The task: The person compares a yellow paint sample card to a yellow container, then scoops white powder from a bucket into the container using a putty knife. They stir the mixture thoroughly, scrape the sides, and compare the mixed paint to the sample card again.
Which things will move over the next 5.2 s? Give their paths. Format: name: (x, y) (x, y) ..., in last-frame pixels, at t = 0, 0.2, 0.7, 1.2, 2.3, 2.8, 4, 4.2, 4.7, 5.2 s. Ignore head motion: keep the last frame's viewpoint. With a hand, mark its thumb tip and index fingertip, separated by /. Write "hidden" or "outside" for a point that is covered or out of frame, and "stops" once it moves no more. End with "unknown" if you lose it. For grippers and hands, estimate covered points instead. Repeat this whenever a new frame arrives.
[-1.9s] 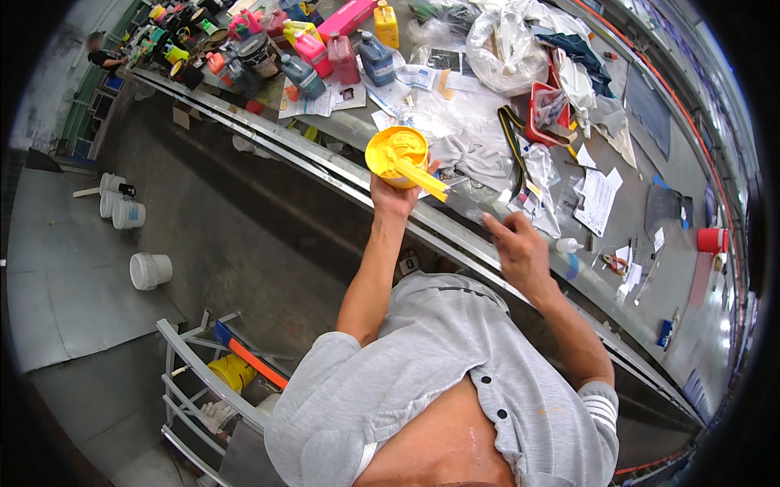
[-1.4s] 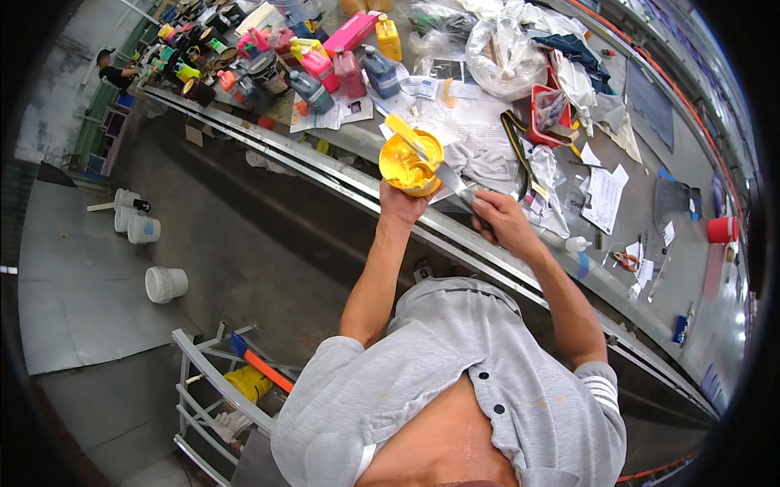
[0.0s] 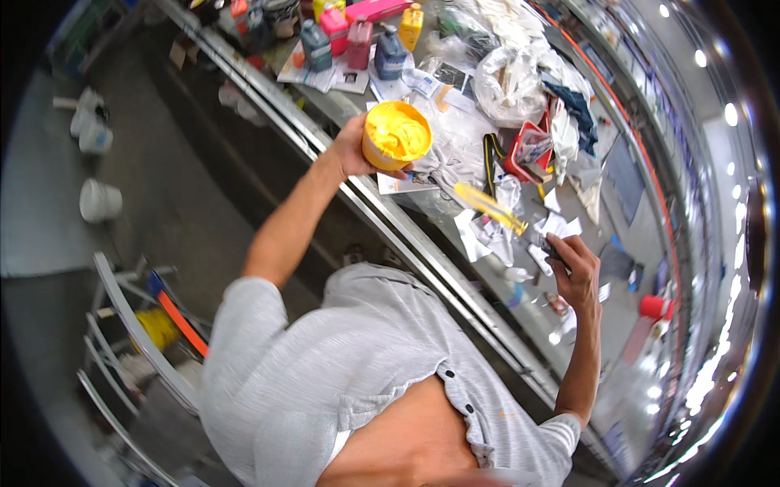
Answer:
yellow paint cup: (396, 135) (417, 149) (432, 157) (431, 151) (397, 172) (368, 184) (441, 166) (445, 165) (460, 155) (457, 153)
long metal putty knife: (518, 225) (511, 222) (481, 186) (480, 172) (463, 182) (406, 206) (471, 195) (459, 183) (462, 163) (460, 166)
left hand: (381, 110)/(415, 126) (409, 122)/(431, 151) (423, 131)/(447, 158) (418, 118)/(443, 141) (370, 143)/(400, 145) (337, 171)/(366, 165) (437, 135)/(452, 155) (443, 134)/(458, 158) (460, 126)/(472, 148) (458, 125)/(470, 148)
right hand: (551, 259)/(549, 234) (558, 234)/(548, 215) (519, 198)/(507, 180) (502, 198)/(499, 175) (505, 205)/(507, 190) (418, 228)/(438, 232) (473, 212)/(476, 229) (467, 199)/(465, 218) (474, 178)/(470, 200) (464, 175)/(461, 199)

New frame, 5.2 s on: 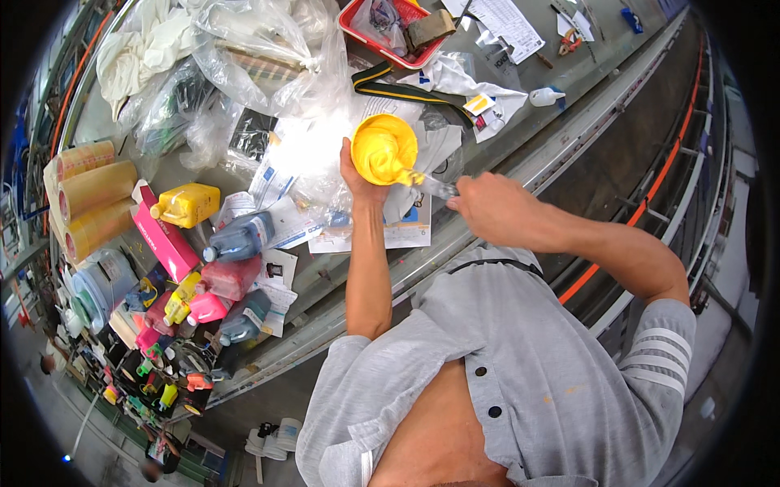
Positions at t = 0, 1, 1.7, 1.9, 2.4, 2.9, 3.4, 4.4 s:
yellow paint cup: (384, 150) (372, 244) (335, 298) (321, 300) (318, 302) (328, 304) (303, 309) (304, 300)
long metal putty knife: (435, 186) (414, 230) (381, 306) (372, 303) (361, 314) (318, 332) (337, 334) (343, 322)
left hand: (340, 142)/(374, 125) (332, 252)/(333, 217) (302, 297)/(303, 266) (297, 292)/(302, 266) (294, 287)/(307, 266) (298, 286)/(312, 267) (280, 294)/(288, 272) (282, 289)/(292, 266)
right hand: (458, 194)/(482, 198) (449, 222)/(470, 214) (399, 294)/(415, 273) (392, 311)/(407, 292) (379, 327)/(399, 317) (337, 337)/(333, 327) (355, 339)/(375, 328) (359, 322)/(378, 311)

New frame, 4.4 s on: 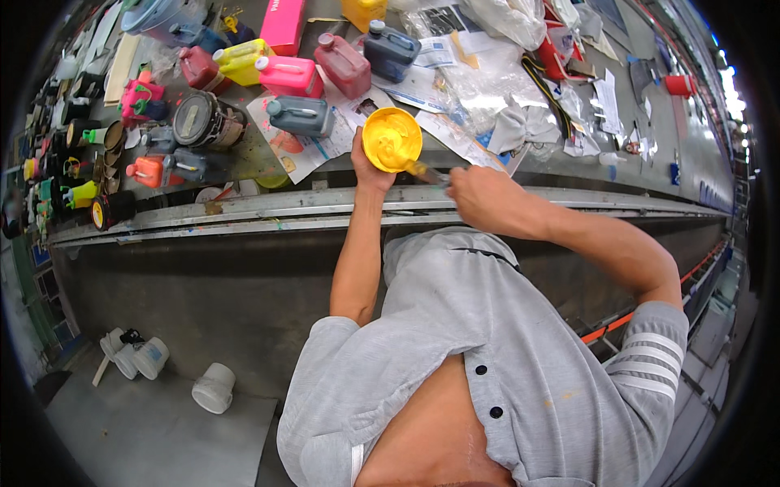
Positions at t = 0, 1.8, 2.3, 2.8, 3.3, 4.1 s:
long metal putty knife: (430, 175) (446, 162) (435, 174) (447, 178) stops
yellow pigment jug: (363, 11) (363, 11) (363, 11) (363, 11) outside (521, 175)
small jug cap: outside outside outside outside (409, 36) (485, 154)
left hand: (356, 130)/(386, 118) (365, 132)/(387, 116) (343, 173)/(351, 171) (337, 197)/(338, 192) (312, 247)/(313, 241) (503, 169)/(513, 153)
right hand: (453, 180)/(475, 183) (464, 173)/(471, 179) (435, 178)/(432, 190) (438, 59)/(441, 61) outside (530, 169)/(532, 167)

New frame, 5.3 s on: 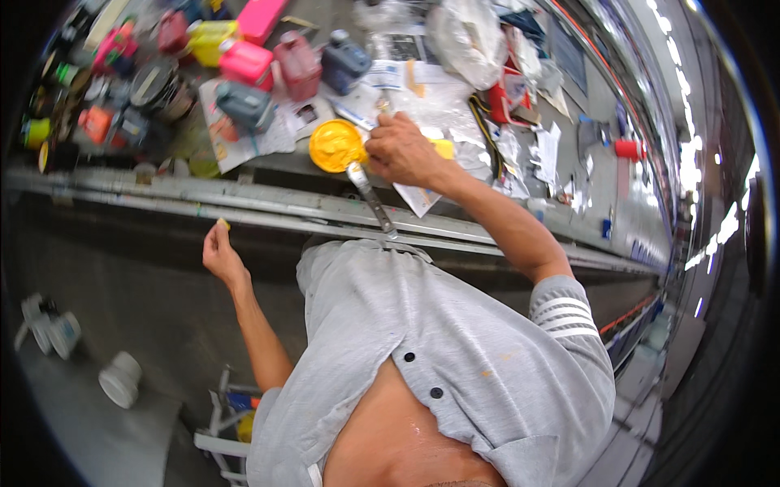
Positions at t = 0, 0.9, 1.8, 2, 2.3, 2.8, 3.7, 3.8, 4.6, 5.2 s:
yellow pigment jug: (414, 150) (386, 130) (381, 123) (380, 121) (379, 120) (376, 119) (370, 122) (371, 122) (383, 125) (374, 138)
small jug cap: (223, 224) (229, 225) (232, 213) (232, 212) (233, 209) (235, 201) (235, 205) (235, 205) (245, 193) (293, 168)
left hand: (220, 224)/(221, 223) (227, 225)/(229, 224) (228, 215)/(232, 215) (229, 213)/(234, 212) (230, 210)/(235, 209) (230, 204)/(237, 202) (228, 208)/(236, 203) (228, 208)/(236, 203) (242, 189)/(251, 186) (298, 168)/(296, 160)
right hand: (377, 160)/(381, 158) (366, 133)/(370, 129) (364, 129)/(369, 127) (364, 129)/(370, 127) (364, 129)/(369, 127) (362, 128)/(366, 126) (357, 125)/(359, 121) (356, 125)/(359, 121) (365, 128)/(368, 127) (367, 128)/(373, 126)

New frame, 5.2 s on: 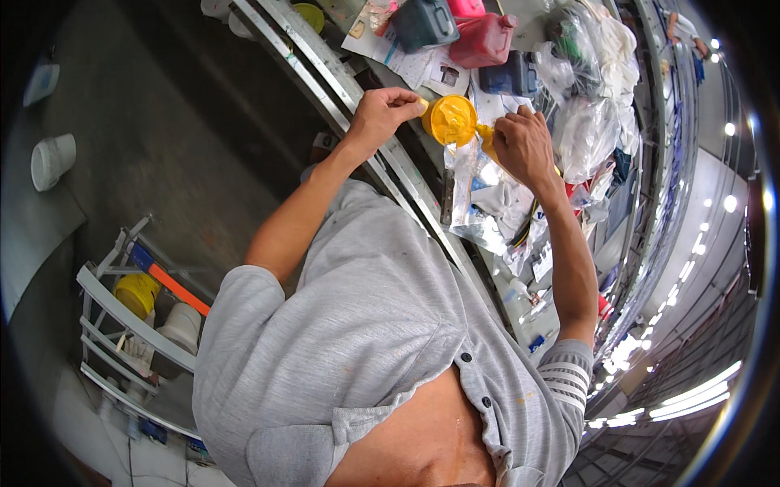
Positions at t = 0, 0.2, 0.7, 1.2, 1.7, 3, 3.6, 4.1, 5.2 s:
yellow paint cup: (451, 121) (451, 121) (451, 121) (451, 121) (451, 121) (452, 124) (457, 130) (430, 197) (382, 281)
long metal putty knife: (448, 180) (448, 180) (448, 180) (448, 180) (448, 180) (457, 174) (480, 219) (466, 295) (414, 330)
yellow pigment jug: (506, 149) (508, 156) (500, 158) (509, 149) (553, 149) (549, 52) (549, 52) (549, 52) hidden
small jug cap: (423, 105) (438, 108) (477, 121) (499, 129) (581, 131) hidden (576, 50) hidden hidden
left hand: (420, 107)/(420, 99) (435, 111)/(434, 102) (466, 127)/(463, 116) (492, 134)/(490, 122) (557, 118)/(572, 103) (437, 140)/(445, 107) (437, 146)/(448, 107) (391, 181)/(431, 162) (360, 252)/(393, 259)
right hand: (500, 135)/(504, 138) (504, 141)/(509, 144) (508, 154)/(510, 151) (507, 155)/(512, 154) (559, 146)/(563, 149) (438, 189)/(436, 196) (460, 223)/(461, 232) (469, 290)/(468, 291) (426, 330)/(434, 328)

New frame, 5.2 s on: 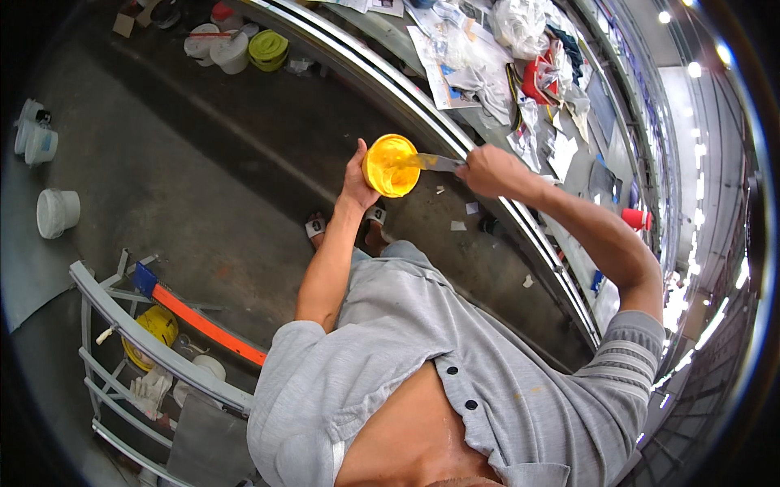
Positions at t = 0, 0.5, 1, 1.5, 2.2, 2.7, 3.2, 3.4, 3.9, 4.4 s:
yellow paint cup: (391, 166) (411, 182) (375, 187) (363, 177) (357, 182) (366, 194) (378, 186) (376, 185) (372, 177) (364, 171)
long metal putty knife: (439, 163) (459, 187) (426, 189) (415, 180) (399, 187) (403, 194) (412, 194) (410, 214) (409, 153) (410, 181)
left hand: (359, 139)/(395, 142) (385, 152)/(419, 164) (350, 155)/(385, 165) (337, 152)/(372, 155) (336, 147)/(370, 157) (344, 159)/(377, 170) (353, 151)/(386, 164) (351, 155)/(384, 165) (352, 143)/(388, 152) (344, 141)/(377, 148)
right hand: (458, 182)/(469, 187) (471, 212)/(481, 218) (442, 206)/(452, 210) (431, 197)/(447, 201) (417, 204)/(436, 217) (428, 205)/(446, 213) (432, 210)/(451, 220) (438, 217)/(457, 226) (455, 164)/(450, 154) (449, 181)/(446, 174)

